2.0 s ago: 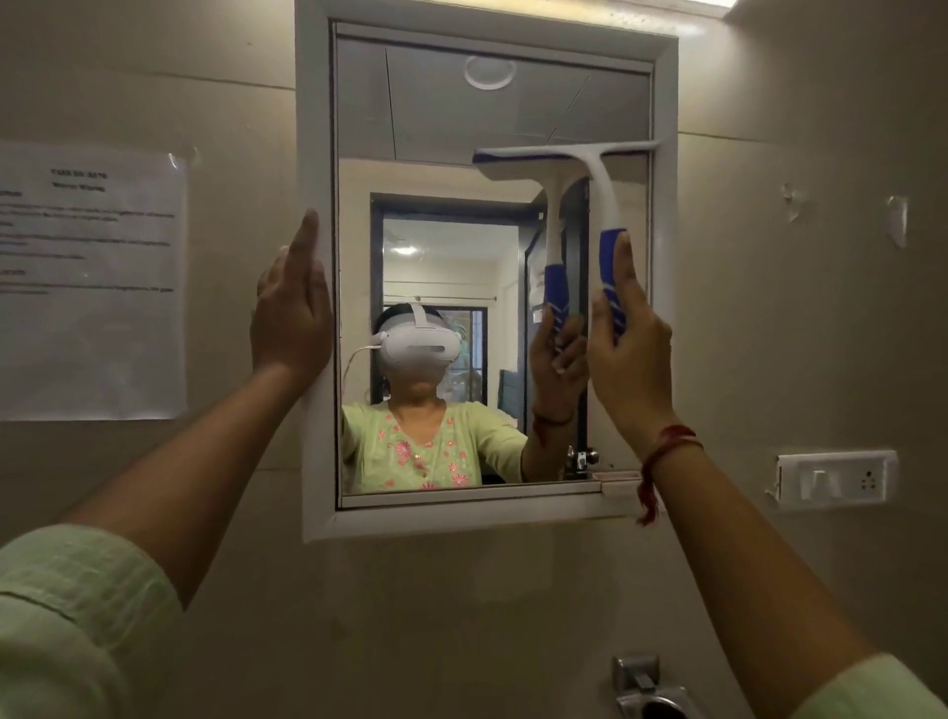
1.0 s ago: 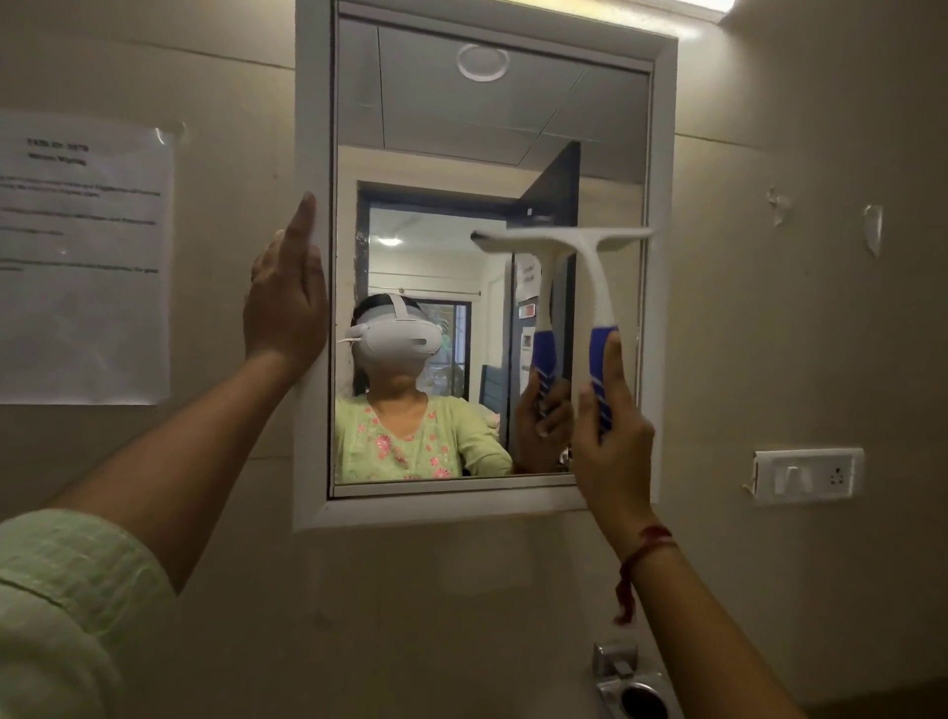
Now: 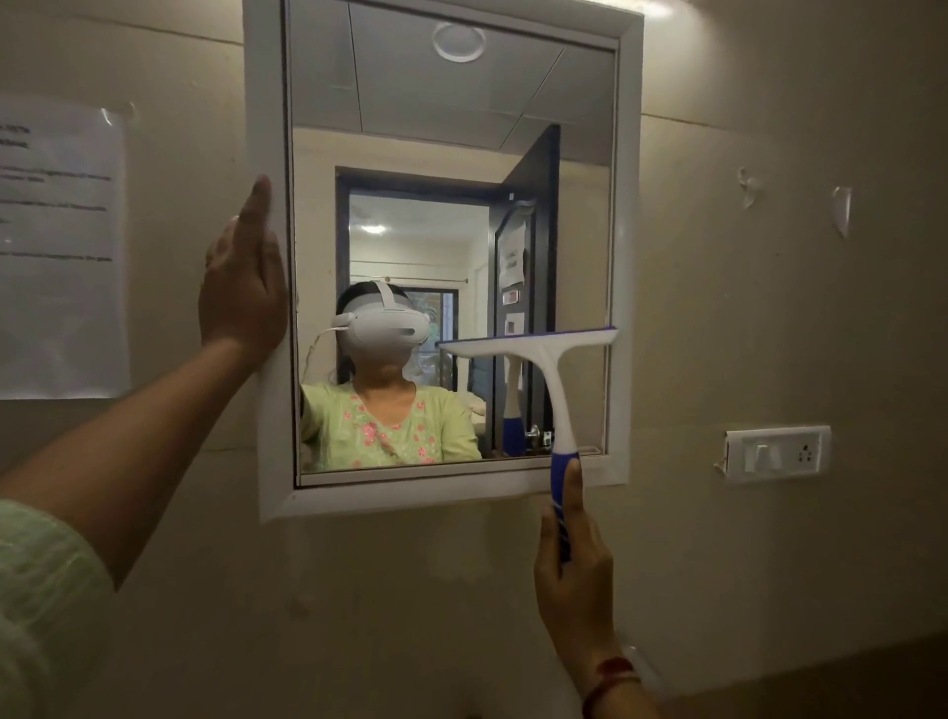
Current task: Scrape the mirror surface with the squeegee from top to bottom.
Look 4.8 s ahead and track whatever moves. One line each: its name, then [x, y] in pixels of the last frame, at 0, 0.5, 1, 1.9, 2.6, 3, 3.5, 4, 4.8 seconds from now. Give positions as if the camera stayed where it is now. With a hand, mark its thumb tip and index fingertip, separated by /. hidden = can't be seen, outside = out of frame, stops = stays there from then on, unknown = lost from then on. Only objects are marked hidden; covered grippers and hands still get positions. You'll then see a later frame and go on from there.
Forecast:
white squeegee with blue handle: [561, 426] [557, 456] [558, 466] [565, 465] [570, 540] [502, 354] [415, 74] [407, 81] [404, 90]
right hand: [535, 516]/[570, 465] [527, 547]/[563, 498] [526, 560]/[564, 509] [545, 565]/[582, 509] [536, 657]/[577, 590] [476, 450]/[516, 382] [396, 164]/[436, 95] [389, 165]/[429, 103] [385, 185]/[423, 108]

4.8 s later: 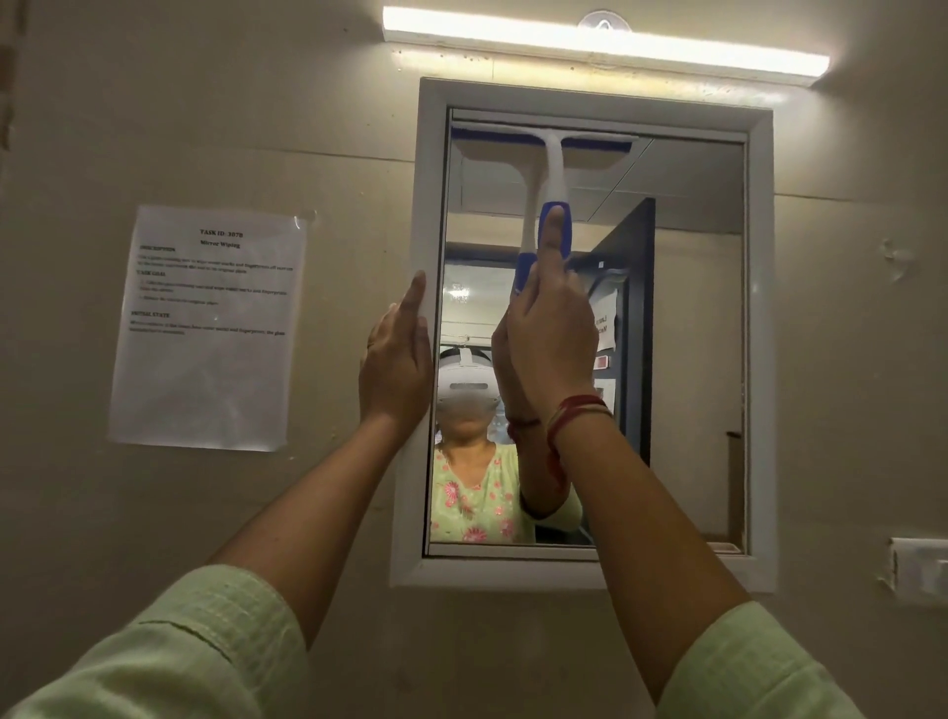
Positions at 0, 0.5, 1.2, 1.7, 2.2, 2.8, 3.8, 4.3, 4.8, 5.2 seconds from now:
white squeegee with blue handle: [555, 197] [547, 277] [543, 464] [544, 569] [542, 642] [604, 618] [642, 187] [636, 197] stops
left hand: [423, 319]/[411, 272] [418, 318]/[390, 275] [406, 319]/[393, 289] [407, 320]/[398, 295] stops
right hand: [528, 276]/[572, 211] [510, 363]/[562, 304] [507, 569]/[552, 506] [518, 699]/[556, 617] outside/[551, 701] outside/[614, 682] [621, 255]/[658, 201] [608, 268]/[654, 210] [608, 269]/[656, 206] [608, 266]/[656, 202]

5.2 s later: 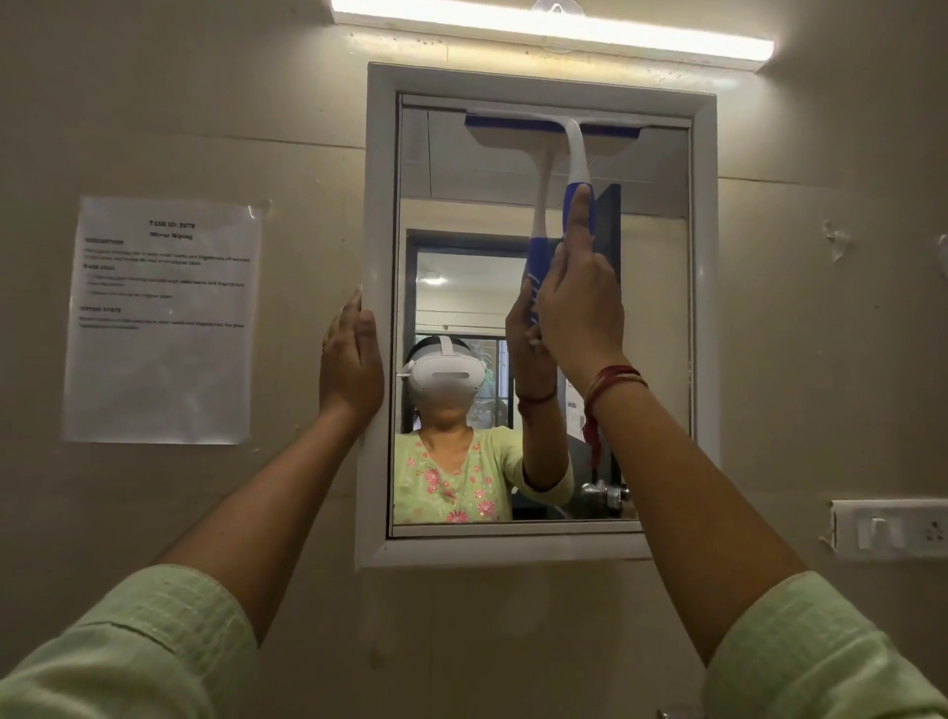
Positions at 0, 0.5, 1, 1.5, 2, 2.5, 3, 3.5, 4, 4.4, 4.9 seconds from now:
white squeegee with blue handle: [579, 179] [578, 290] [573, 417] [567, 546] [569, 619] [583, 632] [669, 337] [660, 176] [660, 197] [657, 232] [651, 317]
left hand: [364, 311]/[358, 289] [364, 312]/[361, 293] [362, 312]/[357, 295] [360, 317]/[352, 297] [358, 321]/[349, 301] [359, 331]/[352, 312] stops
right hand: [556, 251]/[598, 188] [550, 365]/[592, 311] [546, 508]/[584, 452] [540, 664]/[575, 588] outside/[581, 666] outside/[596, 685] [662, 411]/[691, 343] [650, 240]/[678, 184] [650, 257]/[682, 204] [648, 298]/[679, 245] [636, 388]/[672, 337]

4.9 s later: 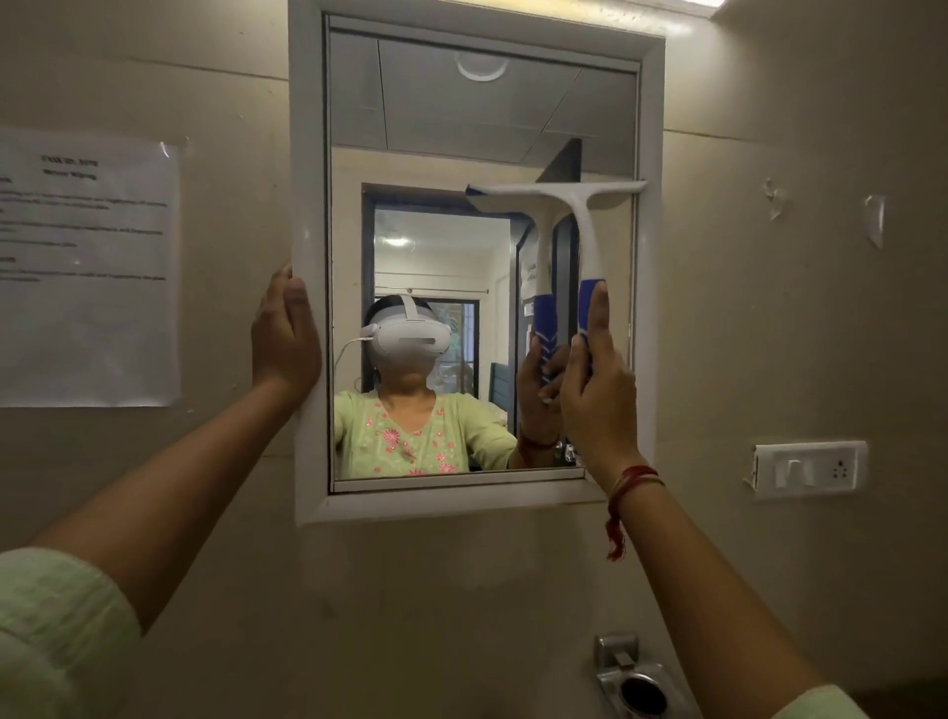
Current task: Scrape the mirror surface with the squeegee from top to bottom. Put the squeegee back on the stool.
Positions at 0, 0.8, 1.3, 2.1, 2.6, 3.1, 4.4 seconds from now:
white squeegee with blue handle: [590, 267] [585, 455] [583, 541] [591, 582] [524, 682] outside outside
left hand: [290, 280]/[292, 263] [290, 283]/[287, 268] [289, 282]/[284, 264] [293, 279]/[282, 261] [288, 471]/[268, 433] outside outside
right hand: [574, 339]/[609, 287] [562, 538]/[598, 488] [560, 632]/[595, 579] [576, 697]/[605, 625] outside/[559, 709] outside outside

